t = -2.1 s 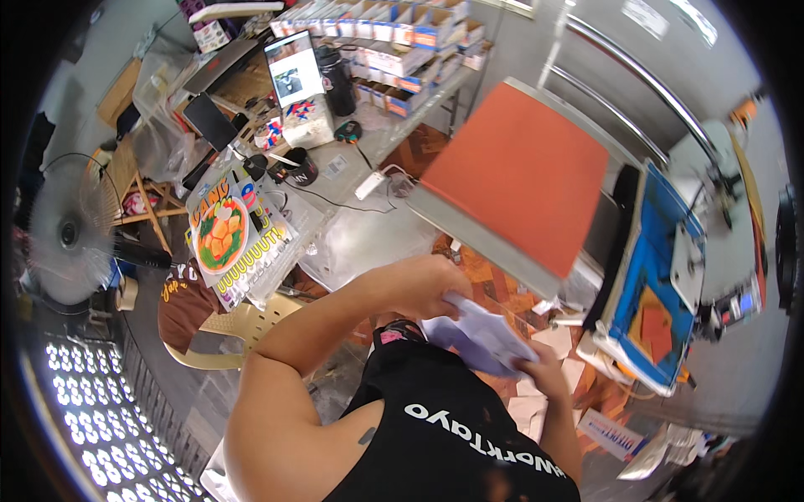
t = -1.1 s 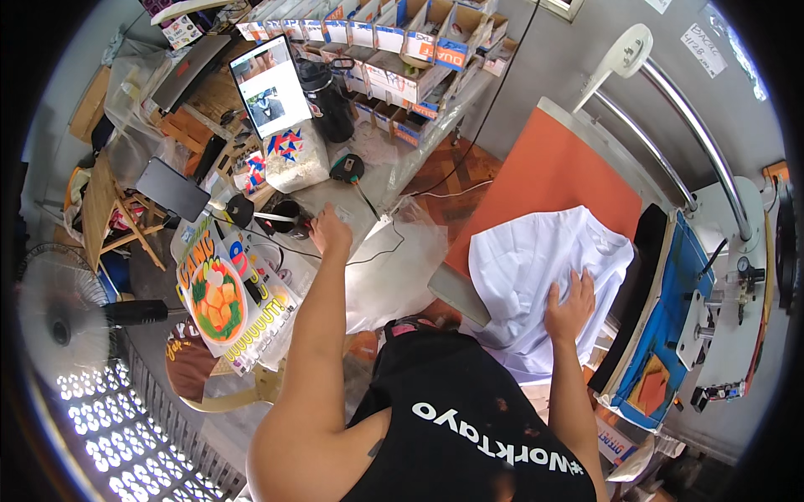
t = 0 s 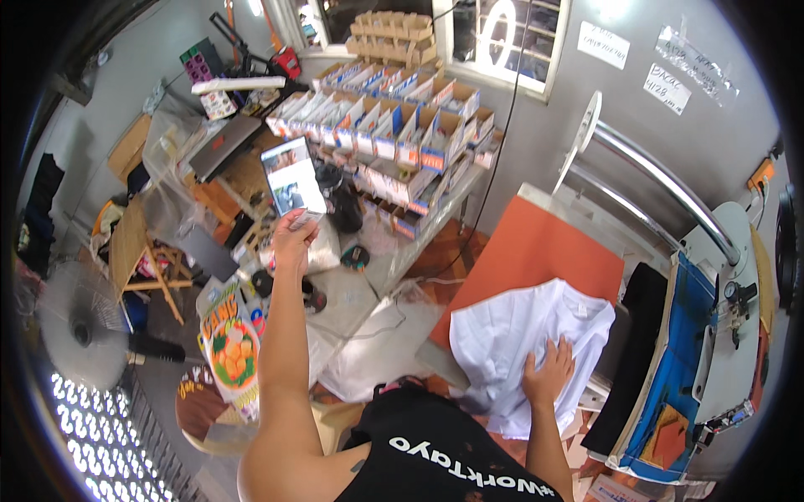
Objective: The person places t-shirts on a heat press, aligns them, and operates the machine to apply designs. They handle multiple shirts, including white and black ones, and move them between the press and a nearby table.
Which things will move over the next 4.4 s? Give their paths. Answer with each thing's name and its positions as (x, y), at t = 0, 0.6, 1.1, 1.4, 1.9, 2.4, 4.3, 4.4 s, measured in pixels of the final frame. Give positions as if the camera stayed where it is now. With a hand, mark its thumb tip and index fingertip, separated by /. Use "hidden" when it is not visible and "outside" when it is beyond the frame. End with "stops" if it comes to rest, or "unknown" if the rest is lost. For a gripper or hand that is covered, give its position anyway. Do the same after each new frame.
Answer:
plain white t-shirt: (528, 349) (532, 346) (549, 337) (549, 337) (549, 337) (549, 337) (474, 388) (473, 381)
small clear label transfer: (305, 220) (333, 86) (353, 51) (354, 34) (369, 18) hidden hidden hidden
left hand: (313, 221)/(303, 208) (327, 87)/(327, 84) (346, 51)/(346, 51) (353, 34)/(346, 36) (360, 15)/(356, 15) (372, 5)/(371, 3) (380, 347)/(384, 335) (380, 341)/(385, 328)
right hand: (533, 358)/(552, 343) (539, 367)/(555, 353) (473, 321)/(498, 307) (464, 325)/(496, 311) (464, 327)/(496, 310) (456, 323)/(489, 313) (596, 431)/(595, 423) (596, 434)/(597, 426)

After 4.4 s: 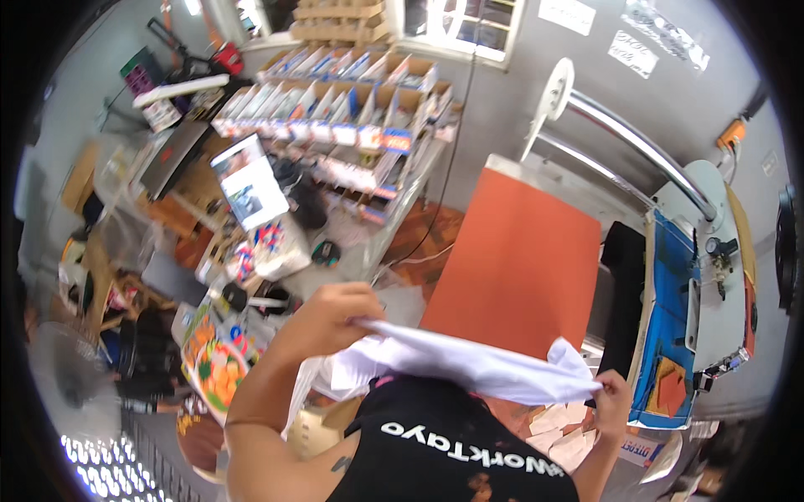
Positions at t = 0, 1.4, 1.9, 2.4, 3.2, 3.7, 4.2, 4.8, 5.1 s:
plain white t-shirt: (477, 361) (511, 299) (507, 309) (508, 321) (528, 307) (509, 308) stops
small red rubber pad: (671, 390) (671, 390) (671, 390) (671, 390) (552, 335) (526, 228) hidden hidden hidden
left hand: (378, 339)/(381, 325) (423, 257)/(438, 270) (389, 285)/(390, 289) (378, 294)/(375, 291) (501, 300)/(506, 290) (513, 209)/(519, 202) (504, 237)/(504, 230) (519, 247)/(519, 239) (522, 248)/(520, 243)
right hand: (602, 393)/(601, 385) (584, 323)/(569, 325) (588, 356)/(576, 359) (582, 367)/(588, 364) (555, 345)/(562, 337) (536, 260)/(540, 254) (556, 272)/(559, 264) (548, 260)/(549, 255) (547, 261)/(547, 259)

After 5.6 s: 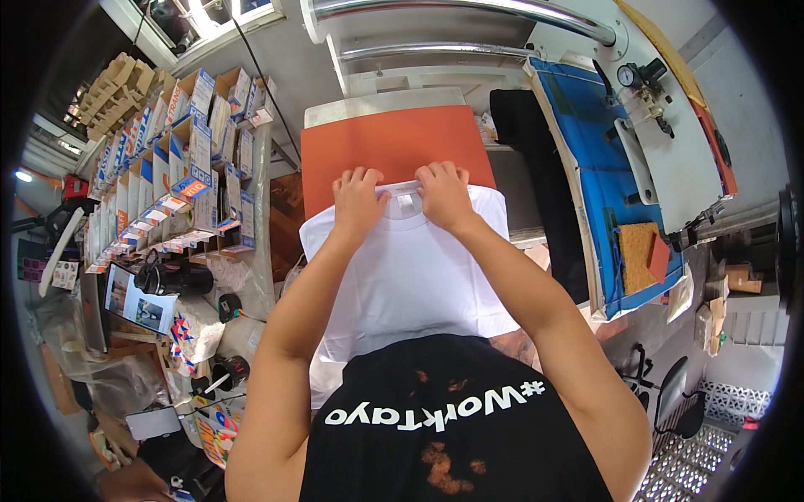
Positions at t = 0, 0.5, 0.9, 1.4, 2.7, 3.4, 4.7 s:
left hand: (388, 194)/(380, 187) (391, 237)/(386, 211) (401, 227)/(394, 196) (272, 377)/(268, 372) (99, 244)/(100, 233) (108, 265)/(109, 241) (92, 245)/(92, 242)
right hand: (420, 189)/(422, 184) (430, 230)/(433, 219) (407, 218)/(403, 192) (397, 207)/(407, 182) (451, 277)/(458, 262) (432, 275)/(441, 267) (477, 301)/(482, 306)

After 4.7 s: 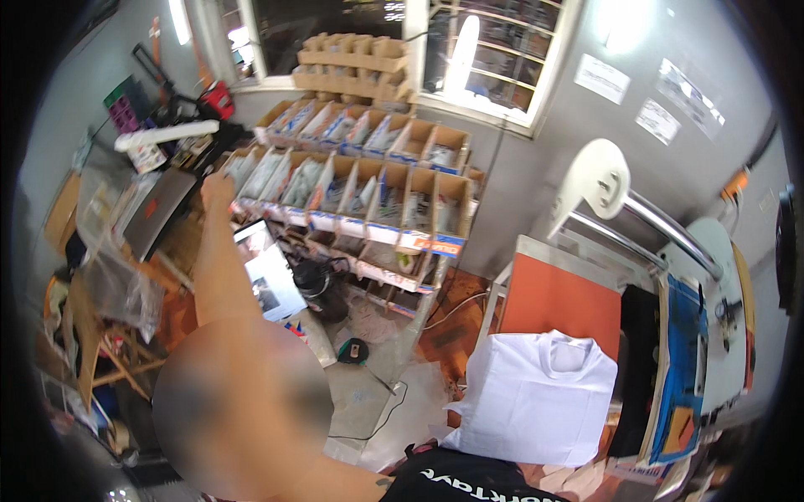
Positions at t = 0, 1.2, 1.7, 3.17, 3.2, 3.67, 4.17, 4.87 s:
left hand: (220, 177)/(219, 175) (532, 379)/(534, 373) (542, 366)/(539, 361) (543, 367)/(553, 355) (544, 366)/(553, 355) (544, 366)/(554, 354) (551, 351)/(556, 342) (406, 421)/(405, 421)
right hand: (560, 432)/(556, 437) (567, 361)/(566, 360) (567, 372)/(573, 357) (564, 376)/(567, 359) (564, 376)/(567, 359) (564, 375)/(568, 359) (569, 366)/(573, 357) (705, 409)/(714, 407)

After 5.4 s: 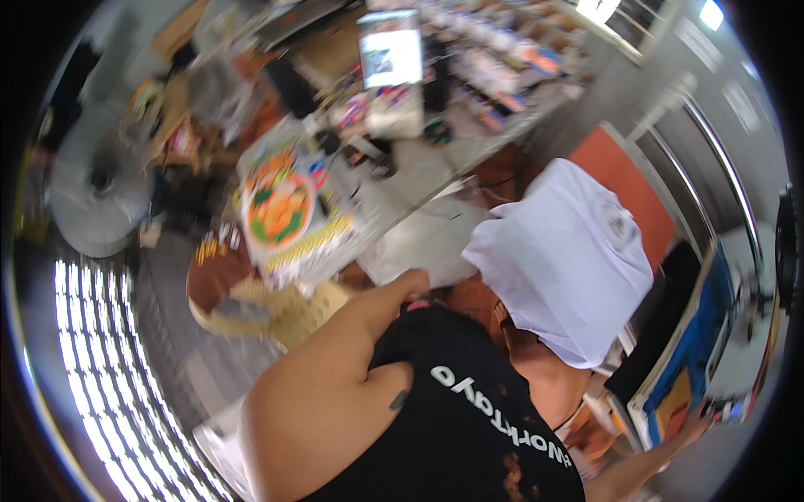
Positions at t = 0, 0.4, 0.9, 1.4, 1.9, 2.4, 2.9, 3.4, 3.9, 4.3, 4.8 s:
black Petsa de Peligro t-shirt: (660, 314) (660, 314) (660, 314) (660, 314) (660, 314) (660, 314) (660, 314) (673, 377) (679, 423) outside outside
blue heat press head with control box: (706, 345) (713, 352) (688, 307) (654, 251) (644, 240) (644, 240) (644, 240) hidden hidden hidden hidden
left hand: (425, 291)/(417, 292) (408, 312)/(403, 314) (412, 298)/(403, 292) (429, 269)/(425, 271) (413, 296)/(411, 296) (465, 298)/(462, 295) (483, 382)/(486, 375) (618, 323)/(611, 338) (672, 378)/(665, 381) (660, 501)/(665, 498) outside
right hand: (705, 398)/(715, 400) (696, 380)/(710, 381) (685, 345)/(704, 350) (650, 259)/(711, 252) (586, 280)/(610, 270) (461, 444)/(456, 444) (377, 395)/(373, 394) (431, 444)/(427, 440) (530, 464)/(528, 461) (630, 498)/outside outside

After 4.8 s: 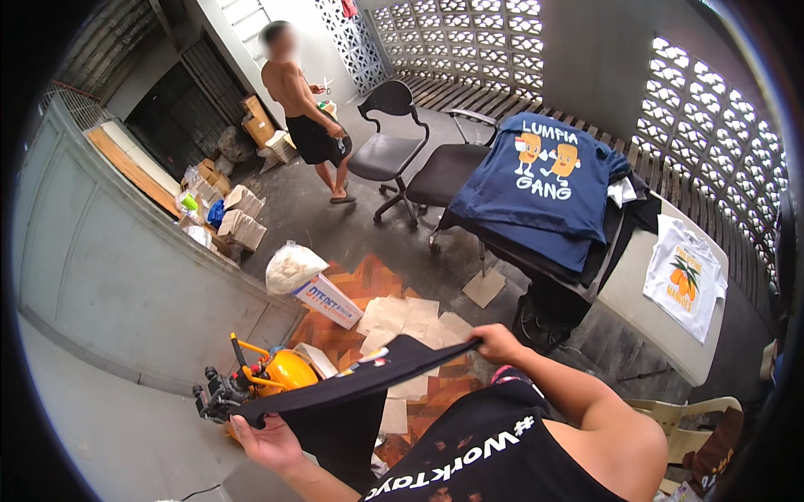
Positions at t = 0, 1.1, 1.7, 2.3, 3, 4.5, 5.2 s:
black Petsa de Peligro t-shirt: (352, 389) (542, 62) (546, 182) (542, 189) (536, 182) stops
left hand: (231, 422)/(234, 400) (419, 57)/(430, 57) (462, 216)/(461, 220) (441, 217)/(442, 218) (480, 368)/(478, 369) outside outside
right hand: (480, 346)/(470, 341) (643, 66)/(642, 73) (592, 257)/(601, 257) (585, 281)/(590, 281) (643, 283)/(656, 272) unknown

